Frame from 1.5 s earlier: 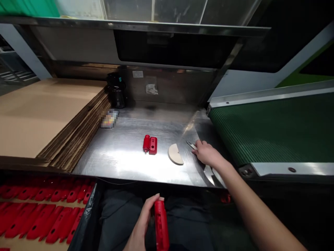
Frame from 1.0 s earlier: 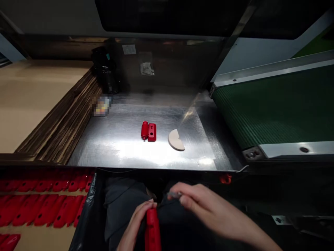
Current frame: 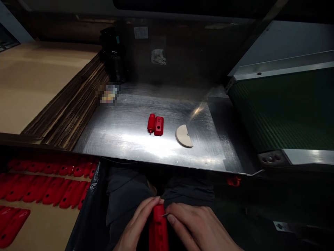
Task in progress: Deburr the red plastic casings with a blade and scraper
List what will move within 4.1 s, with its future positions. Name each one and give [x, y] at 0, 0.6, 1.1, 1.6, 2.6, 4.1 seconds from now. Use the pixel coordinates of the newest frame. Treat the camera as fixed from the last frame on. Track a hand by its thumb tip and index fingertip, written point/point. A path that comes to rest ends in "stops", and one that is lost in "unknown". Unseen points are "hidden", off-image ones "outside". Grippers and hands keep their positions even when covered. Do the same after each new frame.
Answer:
red plastic casing: [159, 229] [157, 232] [159, 235] [158, 227] [139, 188] [134, 185]
slim metal deburring blade: [166, 215] [166, 221] [170, 224] [180, 203] [218, 145] [218, 145]
beige half-round scraper pad: [183, 136] [183, 136] [183, 136] [183, 136] [184, 139] [157, 195]
left hand: outside/[156, 200] [156, 248]/[157, 204] outside/[163, 207] [166, 246]/[161, 199] [142, 201]/[128, 172] [146, 194]/[122, 174]
right hand: [169, 215]/[168, 229] [170, 223]/[173, 235] [174, 230]/[178, 241] [173, 195]/[178, 211] [179, 145]/[183, 150] [156, 198]/[153, 197]

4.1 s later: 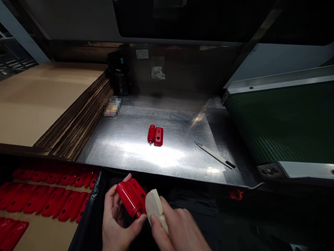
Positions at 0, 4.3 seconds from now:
red plastic casing: [133, 197] outside
beige half-round scraper pad: [155, 208] [187, 157]
left hand: [144, 207]/[122, 185] outside

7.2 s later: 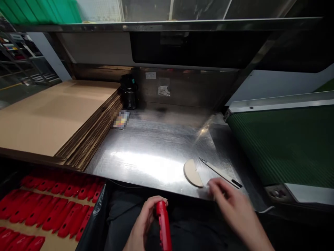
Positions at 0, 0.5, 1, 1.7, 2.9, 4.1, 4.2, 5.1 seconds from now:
red plastic casing: [163, 226] [167, 231] outside outside outside outside stops
slim metal deburring blade: [220, 174] [224, 171] [209, 192] [178, 233] [181, 244] [180, 237] [180, 237] [178, 241]
left hand: outside/[161, 201] [157, 228]/[166, 205] outside/[170, 219] outside/[169, 218] outside/[175, 226] outside/[174, 222] stops
right hand: [204, 183]/[205, 190] [221, 175]/[216, 173] unknown

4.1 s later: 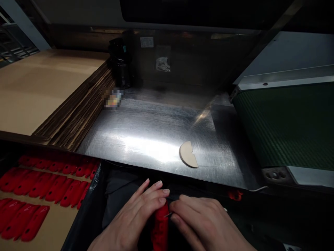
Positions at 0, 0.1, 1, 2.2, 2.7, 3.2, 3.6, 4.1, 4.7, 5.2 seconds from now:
red plastic casing: [160, 227] [160, 227] [160, 230] [156, 230] [157, 230] [154, 230] [151, 230] [151, 229] [152, 212] [145, 185]
slim metal deburring blade: [170, 214] [169, 214] [167, 218] [170, 207] [170, 205] [180, 197] [181, 197] [171, 206] [198, 165] [219, 146]
left hand: outside/[164, 201] outside/[164, 200] outside/[165, 200] outside/[161, 199] outside/[159, 196] outside/[156, 198] outside/[154, 199] outside/[153, 197] [155, 247]/[144, 183] [138, 193]/[134, 171]
right hand: [172, 214]/[176, 225] [171, 213]/[175, 224] [170, 215]/[178, 229] [165, 209]/[173, 216] [164, 207]/[169, 211] [170, 195]/[167, 200] [168, 191]/[168, 198] [158, 205]/[164, 211] [188, 161]/[189, 163] [185, 154]/[193, 149]

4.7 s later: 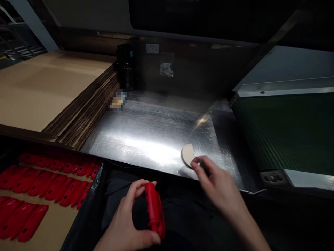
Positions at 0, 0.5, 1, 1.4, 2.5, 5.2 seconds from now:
red plastic casing: [155, 211] [149, 184] [141, 178] [141, 178] [139, 177] [150, 208]
slim metal deburring blade: [200, 165] [219, 149] stops
beige half-round scraper pad: [188, 155] [188, 153] [165, 181] [165, 179] [160, 185] [179, 144]
left hand: [159, 244]/[147, 183] [143, 191]/[137, 171] [150, 186]/[130, 168] [152, 186]/[128, 168] [150, 184]/[129, 167] [154, 213]/[153, 204]
right hand: [191, 162]/[191, 164] [186, 156]/[194, 152] [167, 184]/[165, 184] [165, 184]/[163, 185] [162, 185]/[160, 188] unknown

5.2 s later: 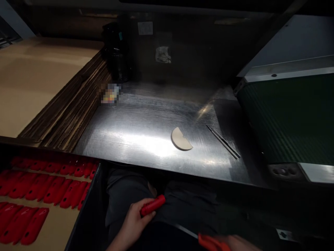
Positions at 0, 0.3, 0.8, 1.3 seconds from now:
red plastic casing: [152, 206] [150, 216] [148, 215] [162, 204]
orange air gun with metal nozzle: hidden [230, 228] [237, 239] [245, 250]
left hand: [157, 210]/[156, 200] [150, 218]/[155, 214] [147, 220]/[148, 207] [163, 201]/[160, 201]

